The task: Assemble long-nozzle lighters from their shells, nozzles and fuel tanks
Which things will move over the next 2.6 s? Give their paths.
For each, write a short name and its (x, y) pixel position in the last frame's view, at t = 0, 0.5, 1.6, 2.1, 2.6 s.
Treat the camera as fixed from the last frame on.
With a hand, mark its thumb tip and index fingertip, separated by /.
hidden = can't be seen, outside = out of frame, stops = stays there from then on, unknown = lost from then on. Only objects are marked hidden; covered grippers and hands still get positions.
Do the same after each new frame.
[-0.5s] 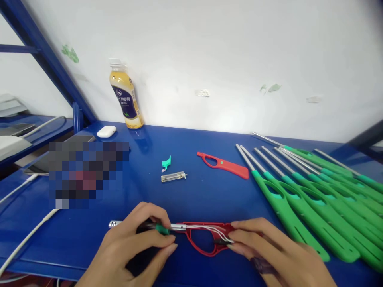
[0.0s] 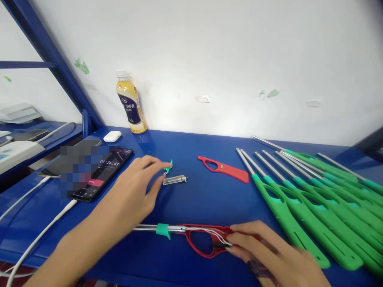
metal nozzle with green collar and wires: (150, 228) (150, 228) (142, 230) stops
green plastic trigger: (169, 167) (167, 163) (211, 241) (211, 241) (214, 243)
left hand: (162, 176)/(171, 168) (168, 165)/(170, 164) (183, 237)/(203, 233) (183, 234)/(204, 231) (186, 233)/(205, 234)

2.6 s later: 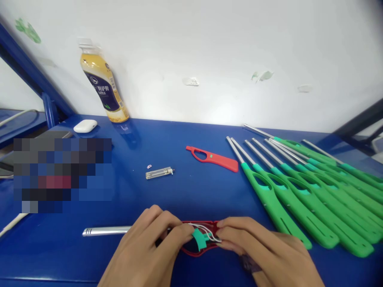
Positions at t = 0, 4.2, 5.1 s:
metal nozzle with green collar and wires: (123, 230) (128, 235) (128, 239)
left hand: (170, 230)/(191, 229) (179, 228)/(192, 232) (182, 230)/(192, 228)
right hand: (225, 245)/(214, 230) (257, 245)/(224, 241) (259, 252)/(225, 242)

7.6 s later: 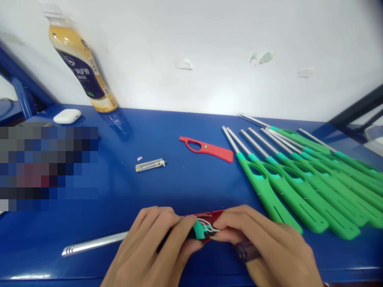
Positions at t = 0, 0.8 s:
right hand: (246, 230)/(218, 232) (239, 235)/(214, 236)

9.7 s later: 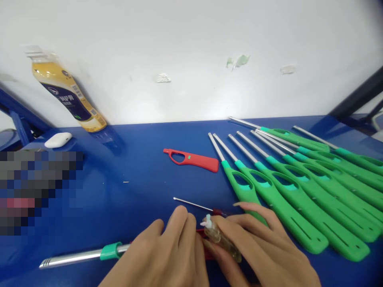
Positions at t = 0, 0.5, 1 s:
right hand: (215, 236)/(206, 227) (214, 237)/(205, 226) (208, 240)/(202, 227)

